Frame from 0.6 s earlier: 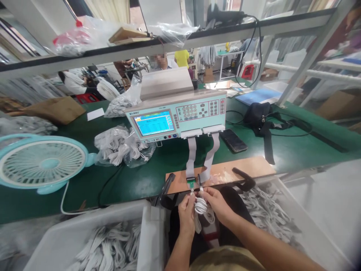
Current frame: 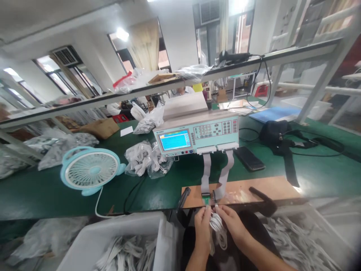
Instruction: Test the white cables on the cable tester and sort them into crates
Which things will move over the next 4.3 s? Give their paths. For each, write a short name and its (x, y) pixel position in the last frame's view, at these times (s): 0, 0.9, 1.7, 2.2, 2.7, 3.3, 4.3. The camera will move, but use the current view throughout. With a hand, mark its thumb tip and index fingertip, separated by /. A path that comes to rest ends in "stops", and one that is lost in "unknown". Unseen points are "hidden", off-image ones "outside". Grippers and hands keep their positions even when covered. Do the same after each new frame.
coiled white cable: (218, 227) (227, 232) (224, 244) (279, 248) hidden hidden hidden
coiled white cable: (212, 245) hidden (219, 265) (225, 259) (232, 249) (221, 231) (218, 225)
left hand: (210, 207)/(214, 213) (220, 224)/(221, 226) (216, 241)/(218, 232) (218, 223)/(223, 223) (231, 239)/(228, 227) (218, 217)/(219, 223) (214, 214)/(215, 217)
right hand: (216, 207)/(216, 214) (223, 214)/(227, 224) (242, 261)/(242, 263) (291, 249)/(302, 266) (234, 240)/(233, 243) (220, 213)/(222, 219) (216, 207)/(220, 215)

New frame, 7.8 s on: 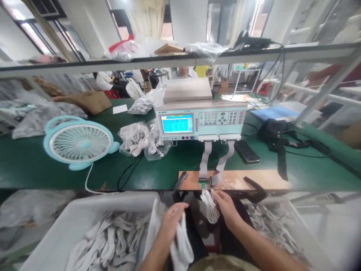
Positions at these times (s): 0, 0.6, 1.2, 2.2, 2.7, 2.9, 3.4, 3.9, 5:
coiled white cable: (210, 206) (244, 228) hidden hidden hidden hidden hidden hidden hidden
coiled white cable: (185, 241) (212, 235) (231, 220) (216, 213) (213, 208) stops
coiled white cable: (176, 257) (210, 262) (218, 255) (209, 247) (205, 245) (204, 245) (206, 242) (213, 242) (220, 237)
left hand: (181, 206)/(182, 206) (208, 201)/(210, 206) (222, 209)/(219, 206) (212, 203)/(213, 212) (208, 201)/(207, 209) (209, 202)/(207, 210) (207, 195)/(207, 206) (207, 195)/(207, 205) (205, 196)/(206, 202)
right hand: (212, 192)/(214, 200) (237, 213)/(242, 220) (233, 226)/(235, 222) (218, 200)/(221, 205) (215, 195)/(217, 201) (215, 195)/(217, 201) (214, 191)/(216, 199) stops

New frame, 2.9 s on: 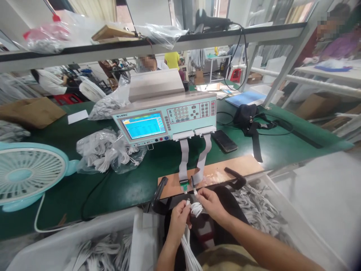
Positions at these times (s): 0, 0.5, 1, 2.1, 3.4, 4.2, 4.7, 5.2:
coiled white cable: (197, 209) (199, 208) (199, 208) (198, 208) (202, 217) hidden hidden hidden
coiled white cable: (191, 252) (191, 249) (199, 246) (206, 238) (210, 249) (215, 224) (213, 232) (199, 210)
left hand: (192, 204)/(192, 212) (189, 198)/(190, 208) (189, 197)/(191, 207) (188, 198)/(190, 204) (196, 199)/(197, 207) (208, 212)/(203, 205) (209, 219)/(202, 218) (193, 202)/(194, 201)
right hand: (197, 195)/(200, 201) (195, 192)/(198, 199) (195, 192)/(198, 199) (196, 192)/(198, 199) (198, 199)/(203, 206) (218, 234)/(217, 227) (208, 219)/(206, 223) (197, 194)/(200, 199)

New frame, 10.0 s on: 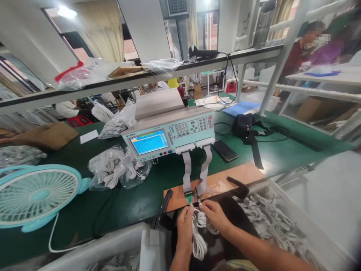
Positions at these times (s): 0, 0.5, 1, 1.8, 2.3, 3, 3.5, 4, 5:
coiled white cable: (201, 245) (201, 245) (201, 245) (200, 244) (200, 243) (220, 242) (221, 226) (216, 247) (204, 223)
coiled white cable: (196, 249) (196, 249) (196, 250) (195, 248) (194, 247) (218, 256) (205, 248) (204, 248) (201, 249)
left hand: (194, 206)/(196, 211) (193, 207)/(196, 209) (193, 206)/(196, 211) (191, 208)/(196, 212) (193, 204)/(194, 211) (218, 227)/(213, 225) (216, 243)/(217, 233) (213, 233)/(214, 238) (198, 211)/(199, 212)
right hand: (199, 205)/(202, 213) (198, 204)/(201, 211) (197, 203)/(201, 211) (197, 204)/(199, 209) (197, 204)/(199, 209) (219, 232)/(214, 228) (220, 212)/(216, 226) (215, 229)/(212, 217) (201, 208)/(201, 212)

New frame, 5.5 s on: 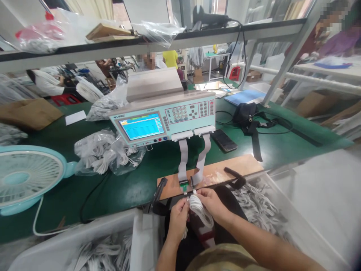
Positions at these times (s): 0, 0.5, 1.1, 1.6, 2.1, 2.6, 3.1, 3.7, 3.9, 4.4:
coiled white cable: (184, 231) (192, 226) (193, 228) (194, 229) (205, 228) (215, 219) (203, 233) (198, 224) (199, 209) (198, 207)
left hand: (190, 200)/(193, 208) (188, 196)/(191, 201) (186, 192)/(192, 199) (191, 195)/(196, 200) (187, 201)/(192, 208) (215, 221)/(214, 218) (197, 216)/(200, 216) unknown
right hand: (193, 193)/(195, 200) (193, 194)/(193, 198) (194, 195)/(192, 201) (193, 198)/(198, 204) (233, 221)/(229, 217) (215, 223)/(214, 215) (208, 226)/(200, 227) (198, 210)/(198, 216) (199, 196)/(199, 202) (196, 195)/(196, 201)

